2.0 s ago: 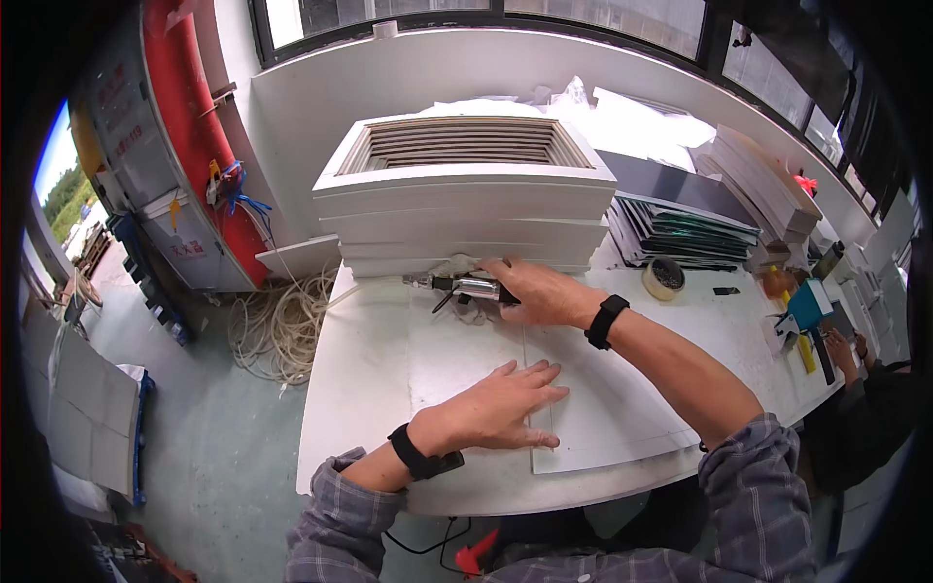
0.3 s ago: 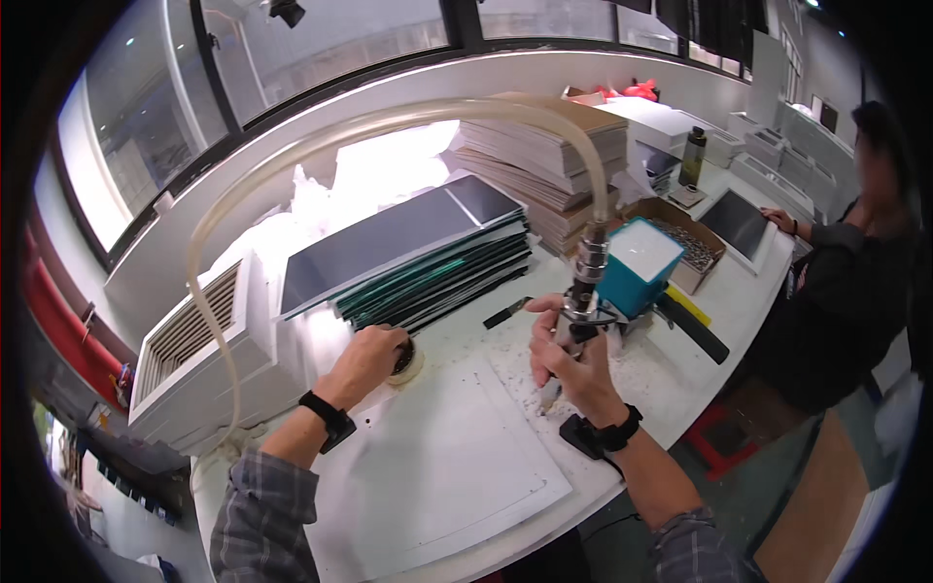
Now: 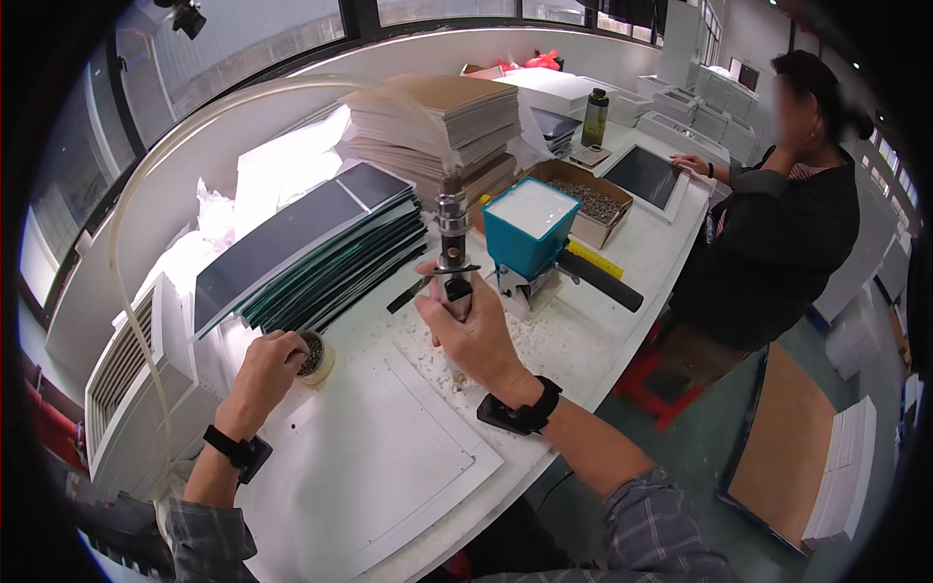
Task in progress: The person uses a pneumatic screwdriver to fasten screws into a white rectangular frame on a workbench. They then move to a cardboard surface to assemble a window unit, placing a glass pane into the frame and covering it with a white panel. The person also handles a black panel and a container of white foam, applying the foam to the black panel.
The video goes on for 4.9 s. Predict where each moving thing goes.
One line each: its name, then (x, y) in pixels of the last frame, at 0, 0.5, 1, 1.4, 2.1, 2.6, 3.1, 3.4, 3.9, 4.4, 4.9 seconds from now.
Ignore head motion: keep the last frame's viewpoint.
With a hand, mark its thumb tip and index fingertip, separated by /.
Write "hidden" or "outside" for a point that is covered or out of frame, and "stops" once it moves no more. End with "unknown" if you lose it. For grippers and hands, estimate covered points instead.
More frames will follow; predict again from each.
silver pneumatic screwdriver: (455, 277) (460, 295) (365, 384) (310, 437) (224, 553) (214, 568) (195, 572) (189, 567) (195, 565) (213, 562) (220, 530)
handful of small screws: (303, 354) (323, 462) (327, 455) stops
small metal screw: hidden hidden hidden (315, 481) (327, 576) (328, 574) outside (294, 579) (295, 577) (302, 573) (310, 569)
left hand: (302, 355)/(303, 351) (328, 464)/(330, 458) (300, 478)/(298, 473) (297, 491)/(296, 486) outside outside outside outside/(297, 576) outside/(294, 573) outside/(284, 574) (273, 532)/(271, 518)
right hand: (421, 301)/(423, 276) (414, 281)/(406, 252) (324, 384)/(307, 338) (271, 424)/(259, 381) (187, 525)/(174, 507) (183, 546)/(169, 524) (171, 559)/(156, 531) (182, 576)/(170, 559) (188, 576)/(183, 564) outside/(214, 579) (192, 539)/(186, 521)

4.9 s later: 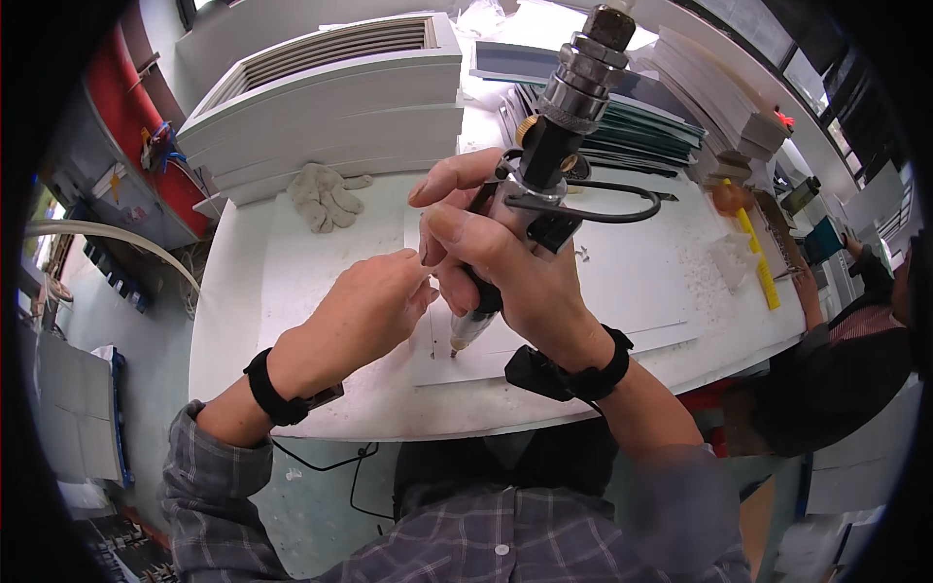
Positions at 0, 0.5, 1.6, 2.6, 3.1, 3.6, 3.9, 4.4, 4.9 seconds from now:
silver pneumatic screwdriver: (513, 226) (717, 166) (677, 193) (603, 115) (575, 119) (515, 96) (470, 76) (471, 89) (466, 89)
small metal screw: hidden (533, 254) hidden (429, 269) (437, 270) (426, 233) (436, 200) (439, 198) (429, 185)
left hand: (421, 296)/(429, 280) (488, 271)/(493, 253) (514, 260)/(515, 249) (428, 273)/(429, 251) (433, 274)/(437, 249) (432, 260)/(436, 237) (430, 226)/(439, 207) (428, 226)/(438, 204) (431, 232)/(438, 197)
right hand: (436, 212)/(420, 192) (696, 117)/(669, 99) (649, 177)/(635, 157) (589, 66)/(550, 38) (553, 77)/(523, 51) (476, 64)/(460, 46) (424, 70)/(421, 55) (428, 80)/(428, 74) (422, 84)/(425, 95)

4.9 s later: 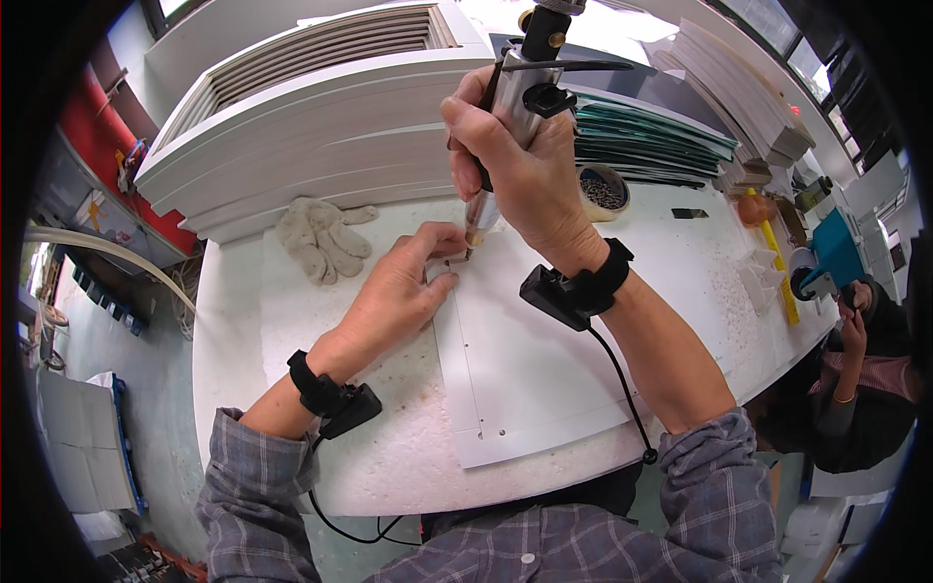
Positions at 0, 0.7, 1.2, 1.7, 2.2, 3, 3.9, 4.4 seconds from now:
silver pneumatic screwdriver: (510, 117) (681, 123) (830, 265) (805, 287) (795, 291) (813, 309) (822, 350) (819, 357)
white rectangular frame with backing panel: (576, 338) (576, 338) (580, 339) (550, 335) (546, 339) (536, 345) stops
small metal screw: hidden hidden hidden hidden hidden (564, 324) (638, 415) (655, 420)
left hand: (453, 280)/(457, 236) (485, 325)/(494, 276) (692, 314)/(700, 302) (648, 378)/(676, 326) (631, 397)/(636, 278) (535, 329)/(540, 315) (618, 413)/(609, 405) (636, 421)/(628, 405)
right hand: (448, 109)/(451, 122) (636, 80)/(595, 66) (828, 238)/(819, 200) (800, 266)/(790, 227) (784, 275)/(776, 240) (814, 285)/(807, 251) (839, 317)/(815, 270) (832, 325)/(814, 277)

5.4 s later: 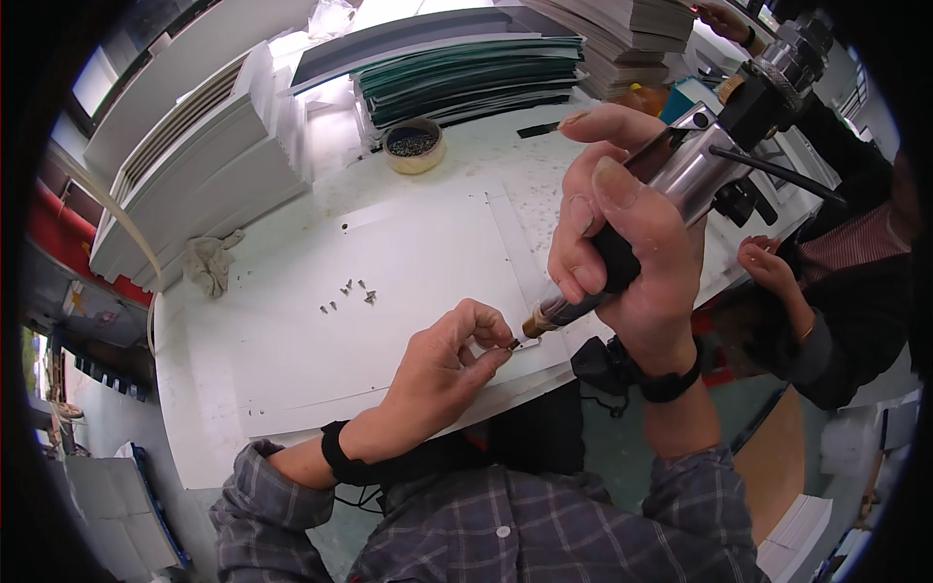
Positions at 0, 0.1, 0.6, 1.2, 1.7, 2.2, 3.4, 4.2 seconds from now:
silver pneumatic screwdriver: (663, 204) (641, 200) (625, 230) (564, 252) (645, 233) (631, 210) (597, 128) (504, 55)
small metal screw: hidden hidden hidden hidden hidden (375, 302) (462, 319) (467, 203)
left hand: (503, 355)/(498, 339) (509, 352)/(507, 336) (505, 356)/(511, 334) (512, 398)/(516, 330) (347, 314)/(350, 298) (360, 314)/(357, 311) (442, 316)/(437, 299) (454, 204)/(457, 192)
right hand: (607, 159)/(562, 120) (568, 192)/(528, 143) (537, 235)/(520, 193) (490, 278)/(508, 266) (579, 204)/(558, 171) (589, 172)/(561, 131) (594, 54)/(527, 16) (450, 23)/(436, 6)

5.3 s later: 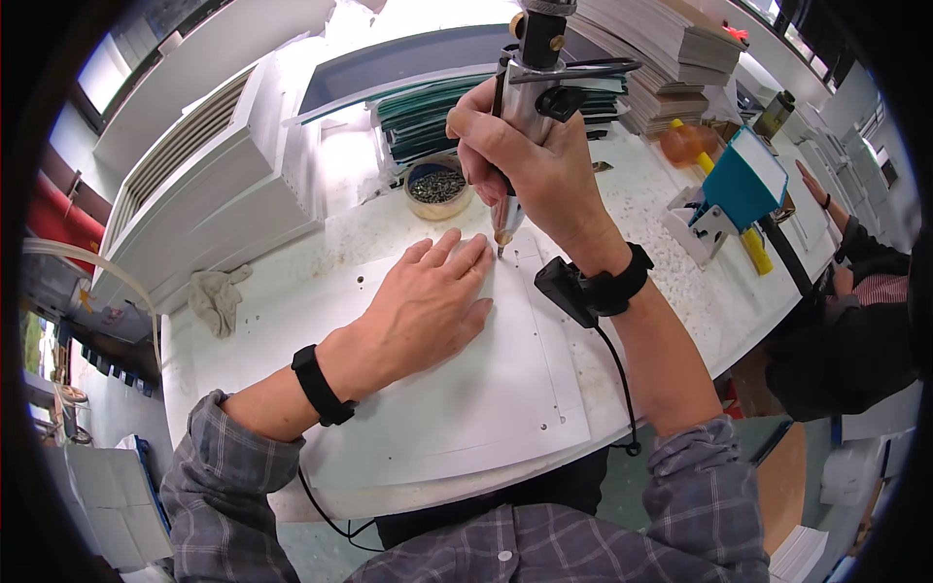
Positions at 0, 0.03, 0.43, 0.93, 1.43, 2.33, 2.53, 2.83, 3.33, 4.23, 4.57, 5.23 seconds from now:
silver pneumatic screwdriver: (522, 124) (518, 128) (532, 136) (549, 132) (682, 221) (755, 267) (754, 324) (748, 346) (739, 352) (707, 409) (674, 411) (737, 354)
small metal screw: hidden hidden hidden hidden hidden (447, 373) (489, 395) (501, 400) (505, 397) (560, 408) (559, 423) (549, 378)
left hand: (481, 306)/(483, 252) (481, 307)/(482, 252) (420, 315)/(434, 284) (392, 378)/(397, 368) (393, 378)/(403, 371) (438, 398)/(442, 391) (489, 423)/(479, 408) (505, 424)/(500, 406) (502, 424)/(498, 408) (541, 422)/(548, 407) (540, 465)/(552, 401) (515, 429)/(519, 384)
right hand: (456, 119)/(456, 133) (453, 123)/(455, 138) (470, 111)/(453, 98) (476, 110)/(457, 84) (660, 168)/(626, 129) (765, 202)/(731, 145) (783, 260)/(714, 186) (773, 287)/(725, 218) (780, 284)/(722, 211) (637, 393)/(616, 345) (585, 407)/(603, 394) (724, 303)/(671, 178)

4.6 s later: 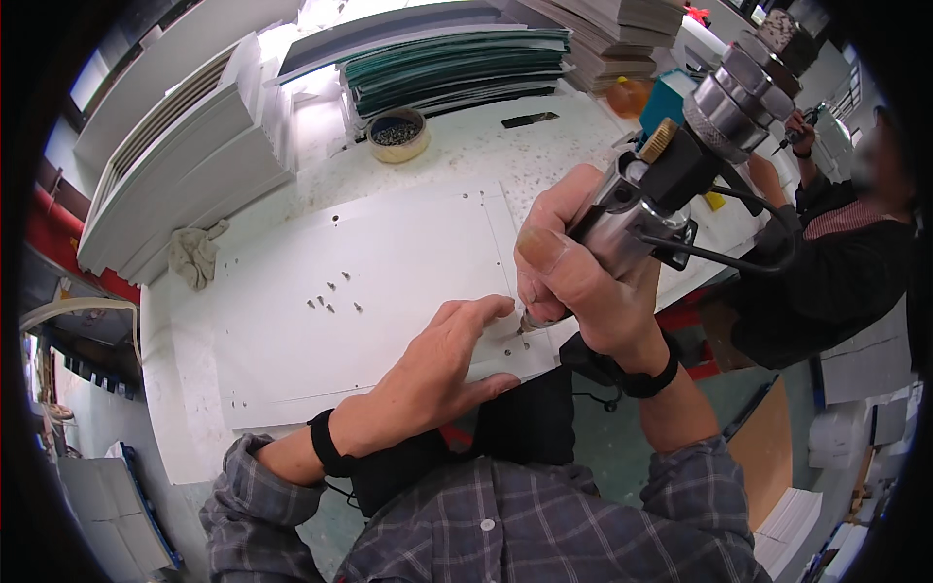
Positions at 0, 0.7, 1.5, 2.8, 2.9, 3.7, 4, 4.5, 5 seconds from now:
silver pneumatic screwdriver: (609, 240) (635, 146) (599, 131) (601, 111) (600, 110) (546, 76) (528, 73) (495, 95) (556, 99)
small metal screw: (520, 332) (506, 288) stops
small metal screw: (359, 308) (359, 308) hidden (445, 258) (445, 258) (469, 197) (473, 199) (463, 187) (451, 201)
left hand: (506, 379)/(510, 305) (477, 341)/(476, 288) (338, 292)/(345, 285) (434, 266)/(421, 258) (435, 266)/(422, 257) (464, 232)/(464, 220) (465, 233)/(469, 219) (455, 234)/(457, 212) (307, 270)/(309, 254)
right hand: (519, 233)/(539, 235) (586, 79)/(550, 41) (564, 73)/(534, 45) (609, 61)/(575, 39) (609, 62)/(575, 40) (510, 33)/(495, 27) (493, 36)/(483, 33) (428, 93)/(461, 106) (539, 54)/(513, 38)

